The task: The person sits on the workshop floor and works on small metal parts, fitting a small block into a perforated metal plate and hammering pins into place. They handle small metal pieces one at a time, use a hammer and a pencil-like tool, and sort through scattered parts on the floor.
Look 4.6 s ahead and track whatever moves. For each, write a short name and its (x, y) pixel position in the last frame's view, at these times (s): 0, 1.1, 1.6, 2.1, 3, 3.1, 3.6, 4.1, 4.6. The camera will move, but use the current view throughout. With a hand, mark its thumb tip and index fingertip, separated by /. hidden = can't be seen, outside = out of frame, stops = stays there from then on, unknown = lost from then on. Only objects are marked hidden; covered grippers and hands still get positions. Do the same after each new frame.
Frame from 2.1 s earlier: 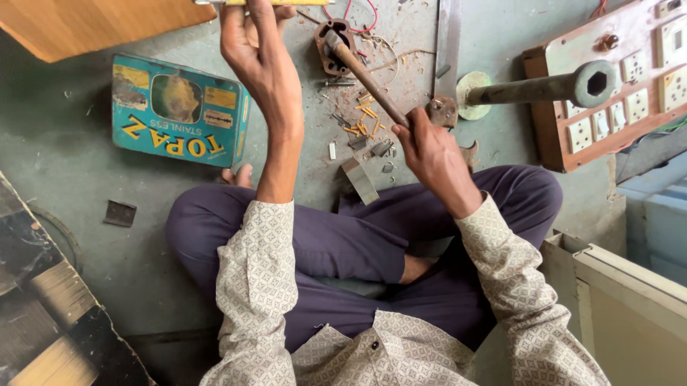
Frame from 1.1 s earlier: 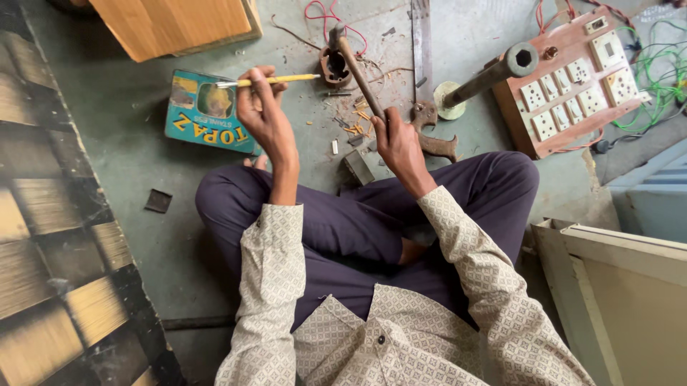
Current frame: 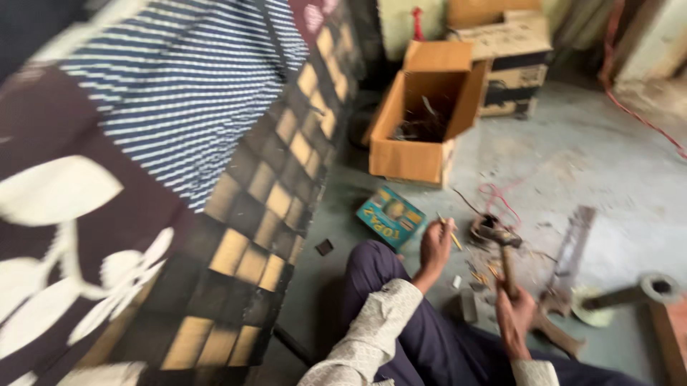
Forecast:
wooden-handled hammer: (508, 273) (499, 284) (508, 293) (501, 297) (516, 259) (514, 257) (492, 255) (493, 261) (524, 248)
yellow pencil-like tool: (450, 233) (462, 241) (461, 240) (461, 239) (460, 240) (460, 241) (459, 239) (456, 235) (468, 232)
left hand: (451, 218)/(454, 226) (464, 231)/(465, 240) (465, 233)/(466, 243) (464, 230)/(466, 241) (464, 231)/(462, 244) (464, 232)/(462, 244) (464, 233)/(461, 244) (458, 228)/(456, 229) (473, 236)/(465, 238)
right hand: (499, 274)/(500, 296) (475, 277)/(484, 273) (490, 268)/(487, 274) (482, 270)/(477, 279) (499, 268)/(501, 286) (498, 268)/(501, 285) (489, 273)/(494, 279) (488, 275)/(495, 282) (522, 267)/(509, 273)

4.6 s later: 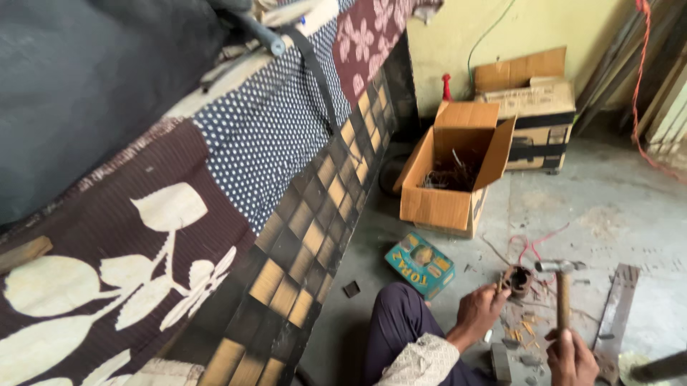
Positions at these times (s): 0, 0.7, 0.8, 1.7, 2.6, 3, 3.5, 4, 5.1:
wooden-handled hammer: (564, 308) (538, 313) (548, 309) (549, 318) (555, 334) (554, 332) (547, 336) (563, 336) (562, 339)
yellow pencil-like tool: (501, 286) (500, 288) (500, 287) (502, 298) (500, 307) (499, 309) (500, 315) (499, 309) (507, 312)
left hand: (507, 291)/(498, 292) (507, 291)/(501, 294) (507, 291)/(500, 294) (512, 299)/(501, 299) (508, 308)/(503, 311) (507, 307)/(501, 313) (505, 307)/(498, 309) (506, 304)/(502, 308) (513, 311)/(510, 314)
right hand: (563, 328)/(548, 334) (546, 332)/(559, 330) (553, 331)/(566, 328) (556, 344)/(569, 339) (565, 358)/(583, 352) (566, 360)/(586, 351) (562, 361)/(581, 352) (572, 362)/(592, 352) (569, 361)/(591, 354)

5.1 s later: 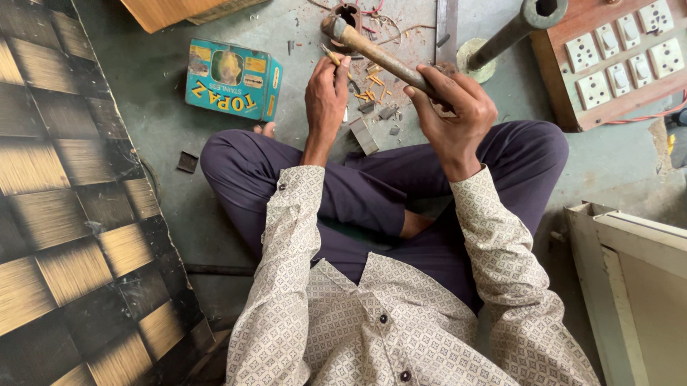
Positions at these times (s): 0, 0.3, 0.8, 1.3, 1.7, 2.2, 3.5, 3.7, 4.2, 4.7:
wooden-handled hammer: (395, 66) (395, 66) (385, 73) (403, 58) (397, 66) (396, 69) (414, 58) (418, 65) (420, 68) (427, 65)
yellow pencil-like tool: (340, 63) (338, 65) (342, 67) (338, 65) (344, 66) (344, 66) (324, 64) (316, 65) (298, 63) (300, 65)
left hand: (345, 59)/(345, 63) (343, 61)/(345, 62) (341, 61)/(340, 62) (342, 59)/(342, 65) (349, 62)/(346, 68) (349, 61)/(345, 72) (324, 56)/(329, 63) (319, 56)/(327, 65) (316, 54)/(329, 64) (314, 54)/(328, 64)
right hand: (408, 87)/(425, 65) (411, 90)/(427, 66) (401, 93)/(417, 72) (419, 84)/(435, 63) (415, 88)/(430, 69) (412, 88)/(429, 69) (426, 76)/(441, 68) (434, 81)/(447, 72) (435, 85)/(448, 77) (446, 84)/(459, 73)

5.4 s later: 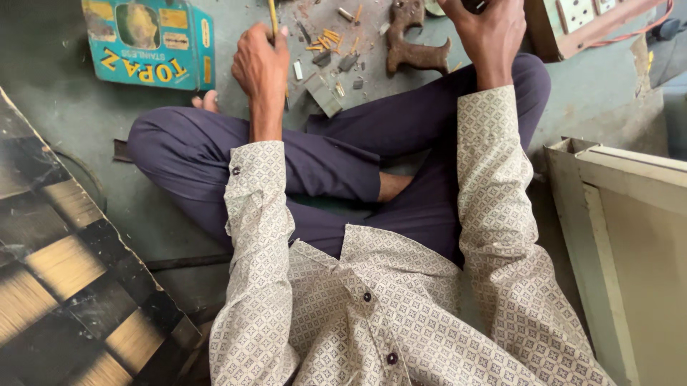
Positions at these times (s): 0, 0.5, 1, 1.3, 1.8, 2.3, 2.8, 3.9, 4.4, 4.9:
wooden-handled hammer: (472, 4) outside outside outside (416, 6) (442, 16) (470, 23) stops
yellow pencil-like tool: (274, 17) (281, 43) stops
small metal plate piece: hidden (337, 0) outside outside outside outside (344, 17) (354, 24) stops
left hand: (283, 27)/(269, 39) (334, 23)/(348, 4) outside outside outside outside (340, 21)/(339, 4) (351, 29)/(351, 23) (353, 26)/(348, 24) (348, 25)/(342, 20)
right hand: outside outside (415, 8)/outside (416, 9)/outside (416, 20)/(428, 1) outside (352, 30)/(349, 8) (354, 27)/(360, 24) stops

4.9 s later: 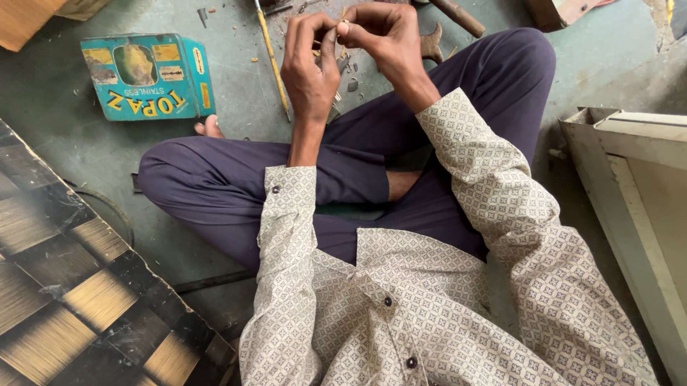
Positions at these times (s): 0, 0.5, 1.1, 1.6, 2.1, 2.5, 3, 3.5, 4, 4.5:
left hand: (334, 27)/(327, 24) (340, 30)/(335, 22) (331, 25)/(326, 22) (329, 24)/(329, 21) (335, 29)/(331, 31) (327, 27)/(337, 43) (331, 26)/(333, 20) (335, 26)/(339, 13) (329, 26)/(332, 24) (326, 24)/(331, 31)
right hand: (342, 25)/(342, 25) (350, 18)/(339, 2) (342, 23)/(338, 23) (344, 25)/(337, 24) (345, 28)/(342, 27) (345, 31)/(340, 32) (344, 30)/(342, 32) (349, 25)/(350, 24) stops

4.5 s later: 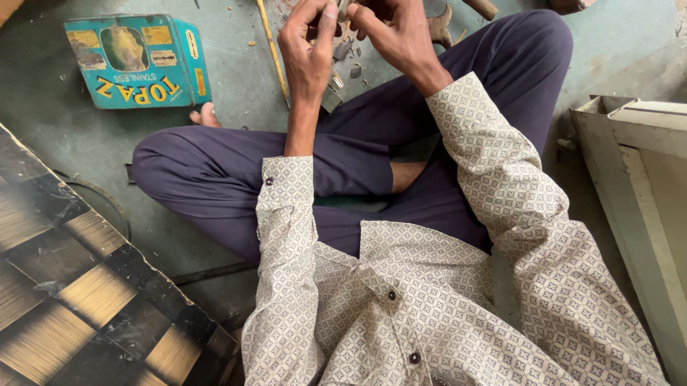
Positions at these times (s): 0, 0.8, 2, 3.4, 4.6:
right hand: (354, 7)/(353, 12) (351, 6)/outside (352, 7)/(358, 5) (350, 8)/(354, 3) (351, 11)/(360, 5)

